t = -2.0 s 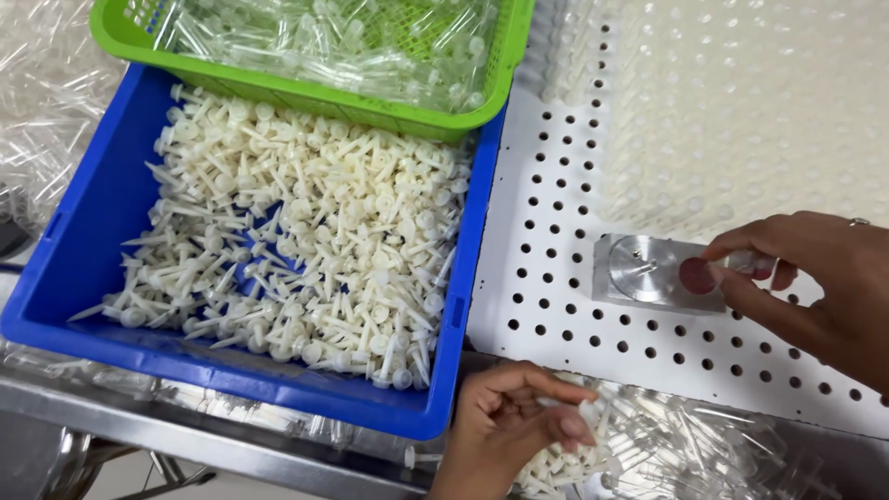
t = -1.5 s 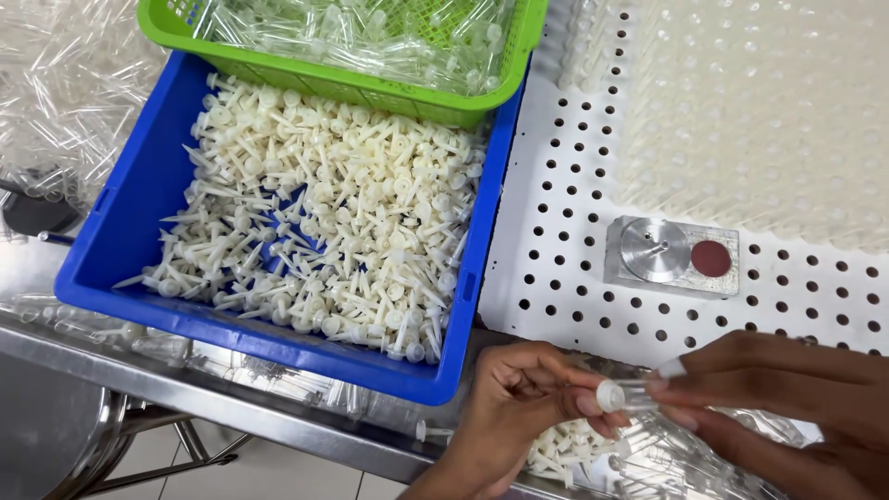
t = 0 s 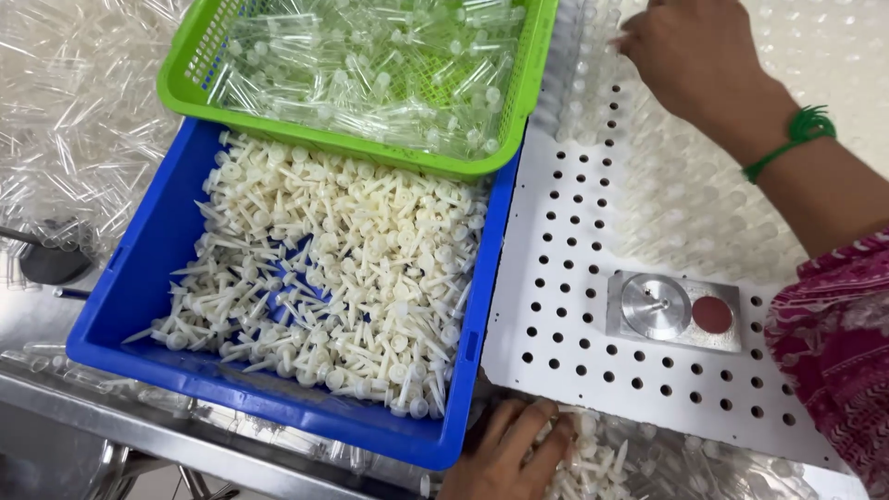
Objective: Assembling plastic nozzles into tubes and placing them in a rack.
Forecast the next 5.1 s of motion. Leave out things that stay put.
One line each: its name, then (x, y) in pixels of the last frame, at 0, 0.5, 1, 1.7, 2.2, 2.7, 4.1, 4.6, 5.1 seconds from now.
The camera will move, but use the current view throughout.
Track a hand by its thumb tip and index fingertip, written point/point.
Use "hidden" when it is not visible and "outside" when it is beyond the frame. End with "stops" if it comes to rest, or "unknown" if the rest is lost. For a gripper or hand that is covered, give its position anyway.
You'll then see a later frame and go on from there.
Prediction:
clear plastic tube: hidden hidden (750, 444) (739, 291) (680, 447) (662, 476) hidden hidden hidden
white plastic nozzle: hidden hidden hidden (581, 434) (587, 462) (616, 473) hidden hidden hidden
left hand: (555, 460)/(560, 425) (565, 455)/(548, 431) (564, 445)/(544, 423) (593, 451)/(587, 420) (570, 461)/(571, 451) (605, 482)/(609, 477) (562, 448)/(567, 412) (576, 474)/(581, 448) (605, 488)/(590, 452)
right hand: (615, 45)/(636, 46) (707, 492)/(710, 482) (767, 479)/(781, 443) (725, 305)/(731, 277) (673, 456)/(656, 411) outside/(666, 475) unknown

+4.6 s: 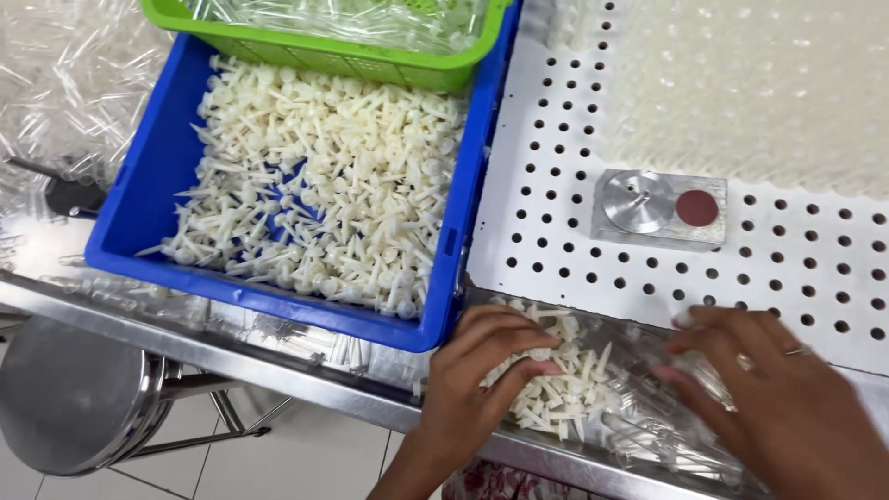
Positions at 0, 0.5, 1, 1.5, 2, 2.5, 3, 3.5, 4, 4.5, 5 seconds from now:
clear plastic tube: hidden (762, 248) (728, 189) (679, 359) (676, 362) outside hidden hidden hidden hidden hidden
white plastic nozzle: hidden (564, 356) (567, 348) (626, 363) (631, 363) hidden hidden hidden hidden hidden hidden
clear plastic tube: hidden hidden hidden hidden hidden hidden hidden hidden (758, 263) (718, 207) (719, 197)
left hand: (545, 364)/(547, 337) (572, 374)/(562, 345) (561, 360)/(570, 325) (602, 363)/(608, 359) (616, 373)/(605, 348) (539, 375)/(542, 344) (518, 383)/(537, 348) (521, 372)/(544, 337) (552, 372)/(544, 364) (555, 344)/(571, 339) (573, 350)/(580, 338)
right hand: (677, 386)/(690, 354) (738, 285)/(729, 257) (725, 209)/(719, 183) (712, 377)/(693, 346) (689, 370)/(681, 345) outside (639, 127)/(636, 107) (650, 416)/(664, 389) (736, 285)/(735, 251) (710, 226)/(702, 197) (717, 216)/(712, 181)

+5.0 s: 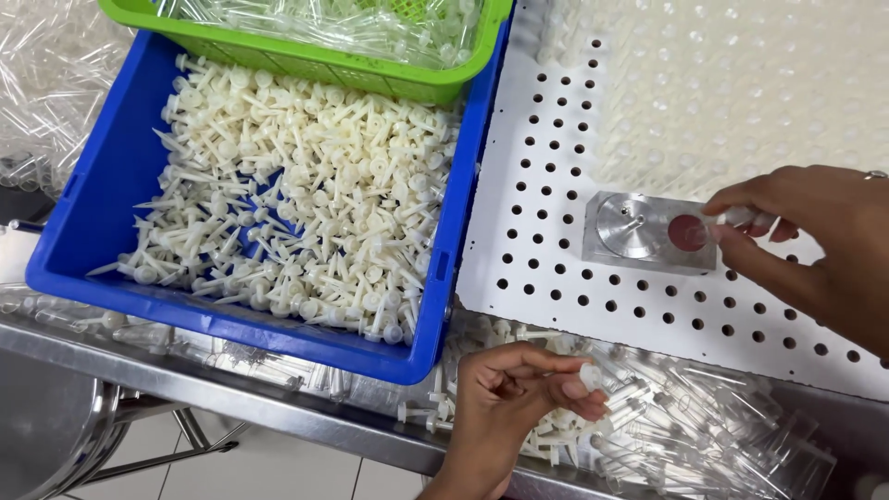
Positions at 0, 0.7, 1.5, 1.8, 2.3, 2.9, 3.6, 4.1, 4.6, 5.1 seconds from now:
clear plastic tube: (722, 225) (694, 380) (678, 75) outside hidden hidden hidden hidden hidden hidden
white plastic nozzle: (589, 376) (646, 387) (641, 96) hidden hidden hidden hidden hidden hidden hidden
clear plastic tube: hidden hidden hidden hidden hidden hidden (779, 280) (728, 224) (692, 283) (652, 348)
white plastic nozzle: hidden hidden hidden hidden hidden (535, 402) (583, 384) (596, 376) (640, 396) (609, 355)
left hand: (576, 381)/(582, 367) (624, 384)/(632, 376) (572, 401)/(557, 352) (541, 413)/(556, 372) (512, 400)/(550, 356) (542, 410)/(524, 391) (581, 392)/(586, 367) (582, 379)/(588, 367) (621, 395)/(631, 384) (613, 379)/(596, 347)
right hand: (720, 244)/(715, 208) (725, 398)/(702, 360) (661, 107)/(669, 99) (597, 11)/(619, 5) unknown

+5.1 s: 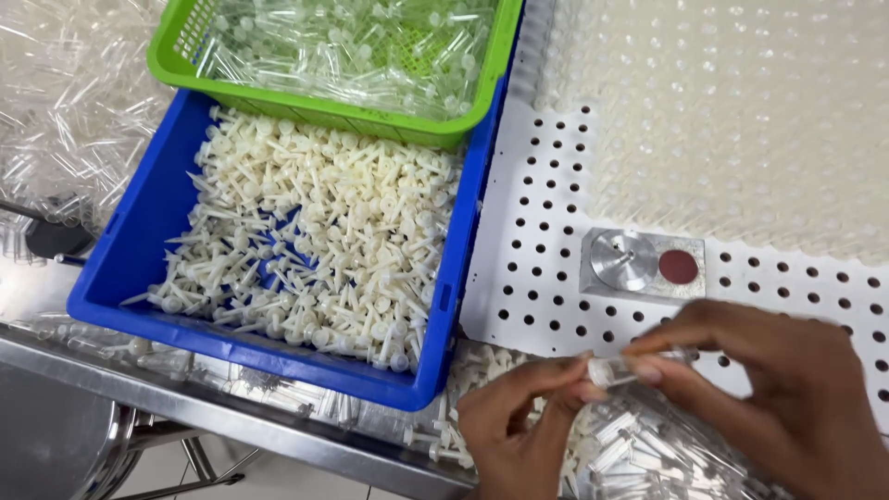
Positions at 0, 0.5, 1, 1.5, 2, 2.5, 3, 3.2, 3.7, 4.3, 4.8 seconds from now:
clear plastic tube: hidden hidden hidden hidden (700, 343) (695, 253) (664, 397) (664, 398) (600, 347) hidden hidden
white plastic nozzle: hidden hidden hidden (565, 434) (557, 436) (558, 395) (614, 398) (617, 400) (567, 357) hidden hidden
left hand: (600, 391)/(584, 361) (557, 434)/(562, 400) (543, 443)/(549, 420) (584, 451)/(569, 434) (574, 446)/(570, 430) (546, 385)/(556, 388) (594, 394)/(600, 393) (603, 401)/(608, 398) (576, 396)/(557, 352) (538, 443)/(558, 398) (550, 423)/(552, 387)
right hand: (666, 373)/(662, 346) (572, 80)/(587, 75) (690, 356)/(679, 328) (687, 481)/(677, 451) (690, 358)/(691, 325) (676, 269)/(687, 245) (700, 416)/(673, 384) (685, 411)/(663, 385) (618, 338)/(599, 316) (531, 122)/(558, 97) (642, 448)/(672, 432)

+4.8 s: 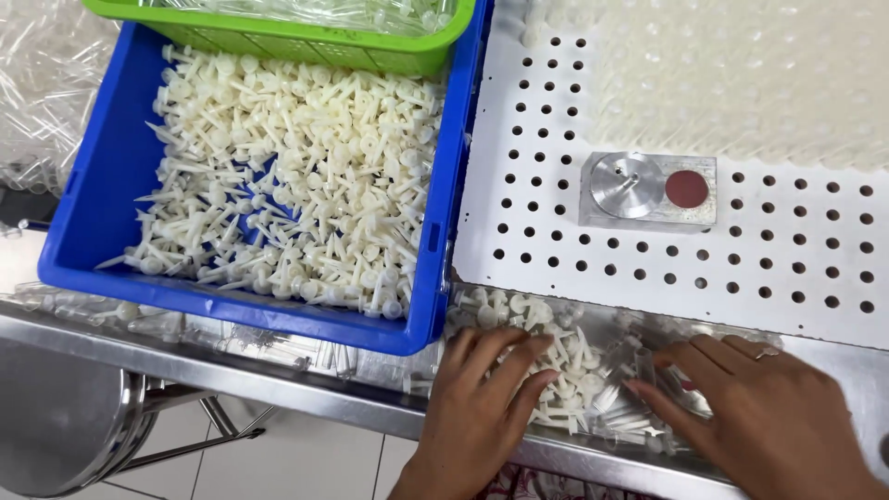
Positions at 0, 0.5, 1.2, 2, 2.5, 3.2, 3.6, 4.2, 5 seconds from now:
clear plastic tube: hidden (754, 312) (698, 177) (680, 333) (626, 292) hidden hidden hidden hidden
white plastic nozzle: hidden hidden (554, 330) (636, 340) (579, 308) hidden hidden hidden hidden
clear plastic tube: hidden hidden hidden hidden hidden hidden hidden (781, 351) (723, 165)
white plastic nozzle: hidden hidden hidden hidden hidden hidden hidden (557, 358) (564, 321)
left hand: (546, 377)/(547, 340) (581, 356)/(566, 331) (565, 334)/(564, 316) (616, 343)/(627, 323) (596, 333)/(568, 291) (555, 382)/(571, 340) (549, 381)/(571, 347) (538, 323)/(555, 331) (551, 317)/(563, 305)
right hand: (646, 394)/(676, 375) (736, 332)/(736, 303) (692, 195)/(697, 169) (703, 352)/(678, 324) (652, 275)/(639, 254) (494, 48)/(514, 23) (685, 334)/(674, 302) (758, 373)/(771, 342) (729, 186)/(720, 154)

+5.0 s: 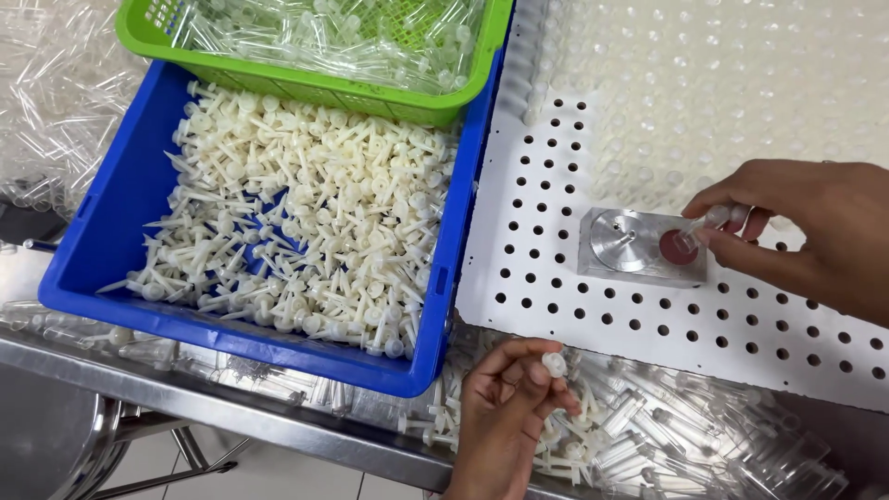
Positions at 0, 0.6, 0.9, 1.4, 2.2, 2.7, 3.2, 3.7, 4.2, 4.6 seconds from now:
clear plastic tube: (704, 226) (684, 338) (679, 379) (676, 382) hidden hidden hidden hidden hidden hidden
white plastic nozzle: (553, 365) (606, 355) (624, 379) (630, 384) hidden hidden hidden hidden hidden hidden
clear plastic tube: hidden hidden hidden hidden hidden hidden (760, 447) (727, 244) (701, 244) (684, 393)
white plastic nozzle: hidden hidden hidden hidden hidden hidden (579, 435) (580, 421) (576, 404) (637, 400)
left hand: (541, 361)/(553, 349) (590, 359)/(596, 355) (603, 375)/(610, 373) (613, 388)/(621, 379) (562, 435)/(588, 404) (540, 429)/(575, 403) (593, 451)/(594, 425) (568, 421)/(577, 406) (563, 408)/(566, 396) (614, 398)/(618, 396)
right hand: (709, 246)/(702, 216) (698, 349)/(683, 317) (708, 398)/(686, 367) (694, 399)/(675, 366) (519, 130)/(540, 114) (673, 378)/(672, 340) (742, 450)/(757, 432) (724, 271)/(716, 237) (696, 272)/(697, 243) (714, 415)/(692, 379)

